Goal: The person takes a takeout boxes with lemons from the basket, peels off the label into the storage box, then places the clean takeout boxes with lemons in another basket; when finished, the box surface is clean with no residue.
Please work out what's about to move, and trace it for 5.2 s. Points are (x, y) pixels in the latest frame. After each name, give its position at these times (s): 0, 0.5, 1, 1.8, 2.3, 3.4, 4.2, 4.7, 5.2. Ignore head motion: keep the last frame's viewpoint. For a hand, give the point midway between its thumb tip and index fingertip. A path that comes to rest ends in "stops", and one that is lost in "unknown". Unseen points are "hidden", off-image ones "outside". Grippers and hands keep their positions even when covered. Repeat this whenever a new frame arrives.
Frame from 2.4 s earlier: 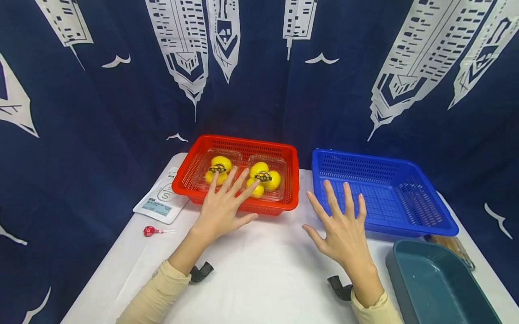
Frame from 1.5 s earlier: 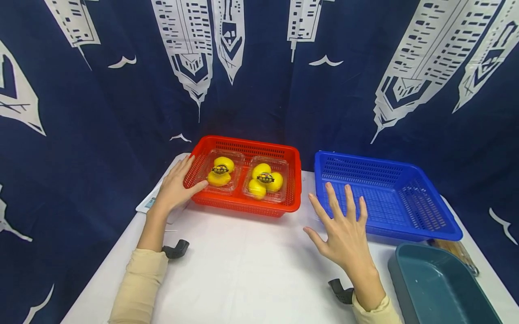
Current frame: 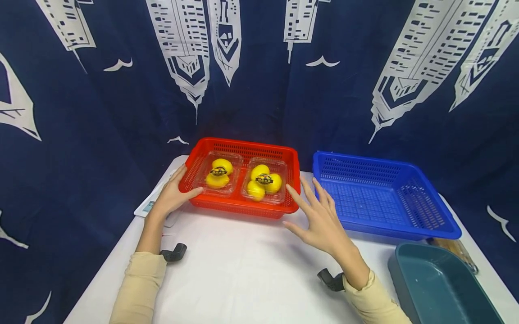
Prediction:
clear plastic box with three lemons: (264, 181) (264, 181) (264, 181) (264, 181) (260, 182) (259, 178) (269, 171) (286, 173) (303, 193)
black and yellow label sticker: (264, 180) (264, 180) (264, 180) (264, 180) (259, 181) (256, 176) (265, 165) (285, 166) (303, 188)
right hand: (290, 205) (276, 175) (273, 163) (272, 171) (272, 177) (273, 174) (285, 164) (302, 167) (324, 190)

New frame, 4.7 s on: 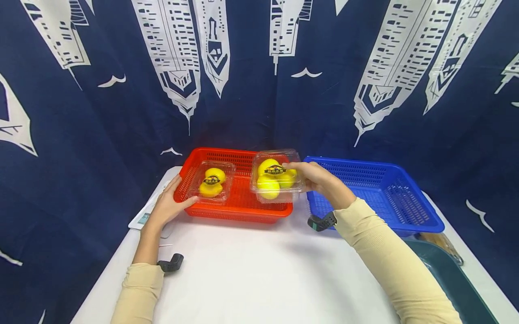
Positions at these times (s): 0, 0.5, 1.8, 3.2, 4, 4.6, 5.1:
clear plastic box with three lemons: (277, 176) (293, 194) (307, 246) (305, 261) stops
black and yellow label sticker: (275, 170) (292, 188) (307, 249) (305, 263) stops
right hand: (292, 171) (313, 192) (323, 241) (321, 256) stops

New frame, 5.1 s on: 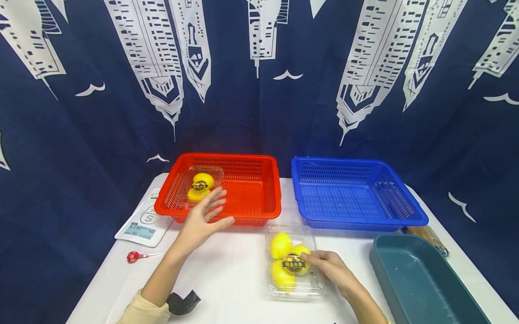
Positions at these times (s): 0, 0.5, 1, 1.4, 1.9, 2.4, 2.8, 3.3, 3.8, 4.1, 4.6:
left hand: (234, 202) (265, 228) (270, 237) (275, 242) unknown
right hand: (308, 258) (308, 257) (307, 256) (307, 256) (308, 256) (309, 254) (322, 234) (304, 244) (299, 252) stops

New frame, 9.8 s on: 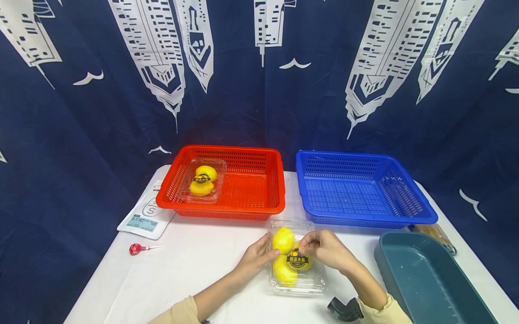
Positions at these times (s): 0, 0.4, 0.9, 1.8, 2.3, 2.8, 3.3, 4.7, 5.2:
black and yellow label sticker: (298, 258) (298, 258) (301, 256) (385, 253) (411, 255) (407, 262) (406, 259) (402, 252) (402, 252)
right hand: (306, 251) (307, 251) (309, 248) (393, 246) (419, 250) (413, 255) (413, 254) (412, 251) (415, 248)

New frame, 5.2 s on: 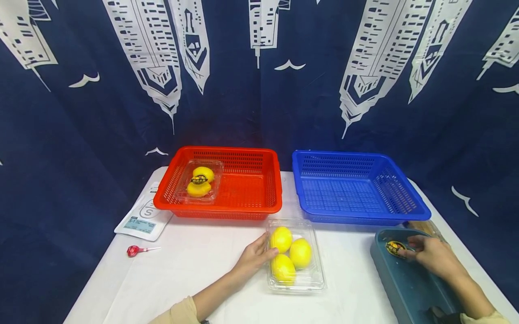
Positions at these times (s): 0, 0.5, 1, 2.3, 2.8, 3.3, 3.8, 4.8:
right hand: (409, 244) (400, 238) (375, 233) (319, 241) (312, 242) (310, 245) (310, 248) (312, 250)

